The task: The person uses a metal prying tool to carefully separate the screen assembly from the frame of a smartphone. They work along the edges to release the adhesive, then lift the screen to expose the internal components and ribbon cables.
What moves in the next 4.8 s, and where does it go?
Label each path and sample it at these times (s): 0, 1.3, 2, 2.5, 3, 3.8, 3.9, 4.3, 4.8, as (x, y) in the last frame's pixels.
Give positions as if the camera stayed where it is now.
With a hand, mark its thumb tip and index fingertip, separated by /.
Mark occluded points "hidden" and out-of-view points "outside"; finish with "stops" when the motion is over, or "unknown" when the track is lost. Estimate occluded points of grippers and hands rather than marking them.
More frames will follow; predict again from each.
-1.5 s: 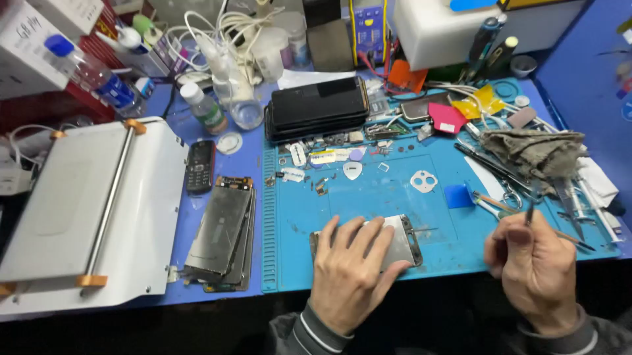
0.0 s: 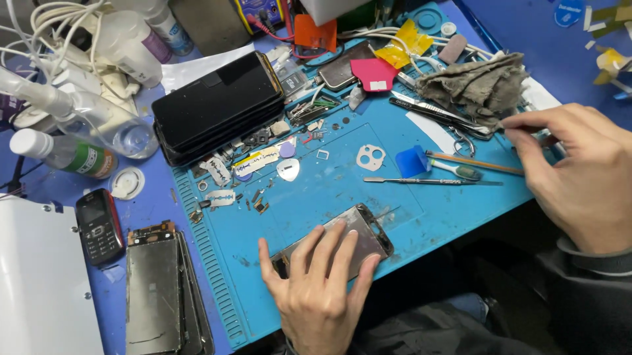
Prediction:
phone screen assembly with silver back: (334, 247) (333, 255) (322, 245) (318, 242) stops
metal scalpel: hidden (501, 124) (431, 237) (446, 238) (430, 240) (415, 231) (412, 231) (403, 233) (388, 227)
left hand: (376, 250)/(355, 236) (389, 264)/(350, 228) (372, 244)/(331, 218) (369, 241)/(329, 218) (370, 238)/(327, 218) (372, 241)/(326, 217) (368, 240)/(325, 218) (367, 240)/(326, 217) (369, 245)/(327, 218)
right hand: (514, 123)/(508, 122) (519, 132)/(526, 123) (442, 239)/(436, 225) (492, 268)/(452, 236) (452, 255)/(434, 231) (427, 231)/(422, 223) (425, 229)/(417, 223) (418, 238)/(405, 225) (407, 238)/(392, 224)

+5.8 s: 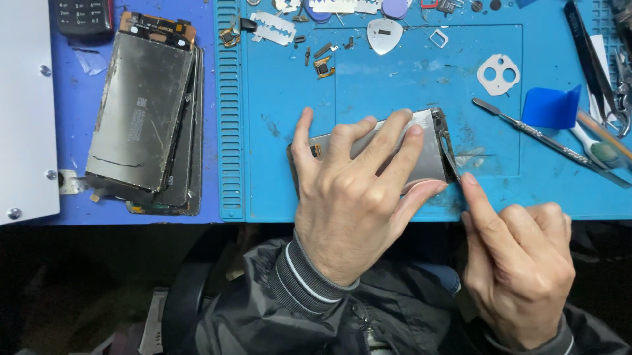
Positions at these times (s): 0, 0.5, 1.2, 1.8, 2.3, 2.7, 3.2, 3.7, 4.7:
metal scalpel: (457, 175) (451, 166) (452, 171) (448, 163) (449, 164) (449, 175) (560, 181) (547, 162) (494, 202)
right hand: (470, 208)/(469, 178) (457, 199)/(458, 166) (462, 206)/(463, 176) (455, 196)/(457, 163) (458, 198)/(454, 166) (458, 210)/(458, 178) (573, 209)/(589, 198) (628, 184)/(570, 161) (453, 145)/(462, 166)

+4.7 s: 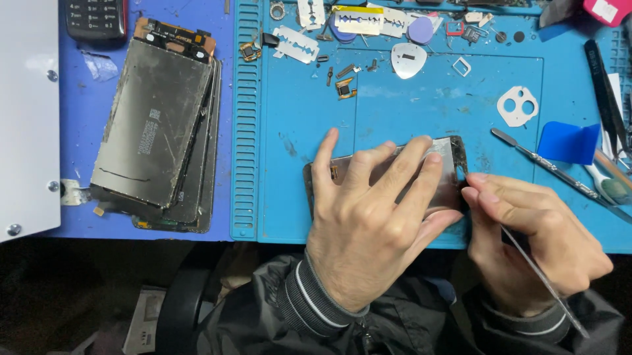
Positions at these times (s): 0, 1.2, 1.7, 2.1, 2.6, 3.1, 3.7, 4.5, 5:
phone screen assembly with silver back: (387, 181) (390, 184) (391, 184) (392, 184) (396, 184) (405, 192) (403, 192) stops
metal scalpel: (512, 240) (520, 244) (520, 242) (552, 235) (577, 224) (515, 222) (489, 197) (500, 205) (568, 211)
left hand: (461, 211)/(433, 157) (463, 215)/(437, 156) (462, 216)/(436, 158) (463, 216)/(437, 158) (463, 219)/(441, 167) (476, 227)/(448, 170) (474, 230)/(447, 173) (470, 230)/(446, 174) (466, 228)/(440, 178)
right hand: (472, 179)/(481, 201) (476, 178)/(487, 206) (476, 178)/(486, 200) (499, 169)/(522, 195) (511, 167)/(557, 192) (504, 222)/(499, 212) (492, 234)/(485, 222) (487, 202)/(497, 215) (564, 248)/(584, 210)

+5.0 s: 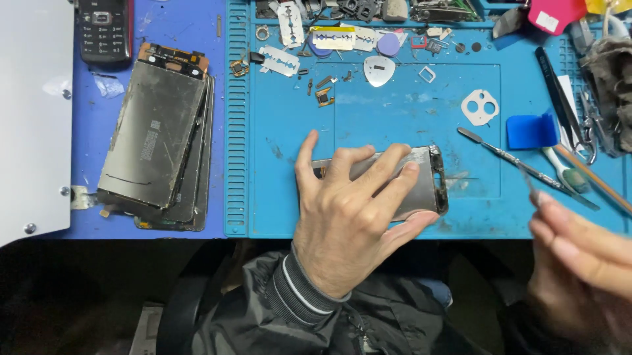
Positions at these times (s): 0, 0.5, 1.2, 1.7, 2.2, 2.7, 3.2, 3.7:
phone screen assembly with silver back: (375, 185) (389, 189) (386, 193) (384, 192) (382, 195) stops
metal scalpel: (538, 200) (610, 154) (555, 144) stops
bent blue plastic piece: (531, 131) (531, 131) (518, 112) (508, 117) stops
black adhesive scrap: hidden hidden (443, 156) (441, 158) (444, 159) (509, 153) (453, 235) hidden
left hand: (438, 215)/(410, 169) (455, 217)/(425, 172) (451, 220)/(423, 172) (447, 222)/(423, 175) (446, 225)/(420, 179) (447, 226)/(420, 172) (449, 248)/(459, 237) (447, 271)/(457, 258)
right hand: (537, 235)/(552, 199) (614, 166)/(607, 150) (451, 162)/(448, 137) (465, 163)/(452, 148) (453, 164)/(462, 145) (520, 154)/(525, 139) (456, 238)/(450, 239) (452, 257)/(438, 245)

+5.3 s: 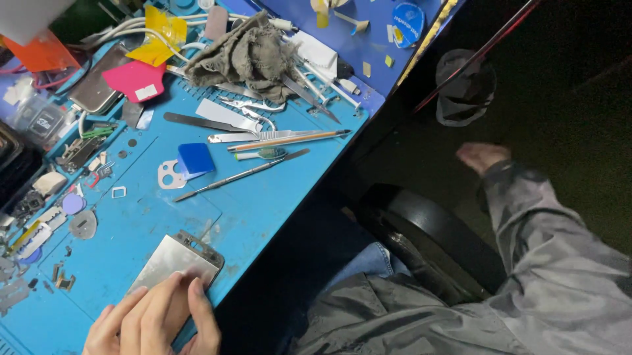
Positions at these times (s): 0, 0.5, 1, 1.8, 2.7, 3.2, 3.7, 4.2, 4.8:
phone screen assembly with silver back: (166, 286) (157, 289) (156, 294) (119, 316) (121, 317) (123, 315) (119, 320) (129, 311) (66, 353)
black adhesive scrap: hidden hidden hidden (150, 255) (180, 235) (201, 225) (226, 238) (251, 276) (167, 295)
left hand: (192, 275)/(179, 274) (187, 274)/(178, 274) (180, 282)/(175, 283) (155, 294)/(125, 291) (185, 288)/(124, 273) (182, 283)/(124, 273) (194, 307)/(129, 270) (211, 292)/(132, 267) (126, 333)/(111, 310)
right hand: (467, 151)/(466, 146) (612, 2)/(597, 16) (471, 141)/(470, 136) (164, 254)/(143, 249) (180, 222)/(187, 220) (206, 214)/(210, 216) (229, 230)/(238, 232) (253, 263)/(259, 261) (207, 274)/(205, 272)

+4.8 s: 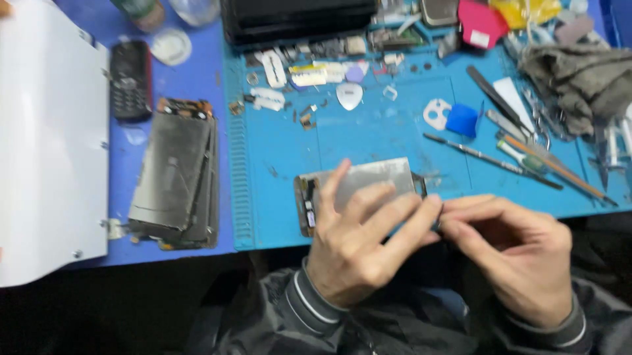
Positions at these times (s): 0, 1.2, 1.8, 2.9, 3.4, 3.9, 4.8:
phone screen assembly with silver back: (361, 195) (381, 193) (332, 200) (353, 194) stops
black adhesive strip: hidden hidden hidden (412, 200) (415, 202) (422, 209) (424, 227)
left hand: (431, 223)/(430, 199) (426, 203)/(428, 192) (364, 201)/(356, 189) (388, 197)/(382, 174) (408, 213)/(405, 181) stops
right hand: (451, 224)/(449, 221) outside outside/(625, 292) (415, 200)/(422, 188) (420, 195)/(434, 196) (433, 207)/(441, 204) (438, 246)/(444, 245)

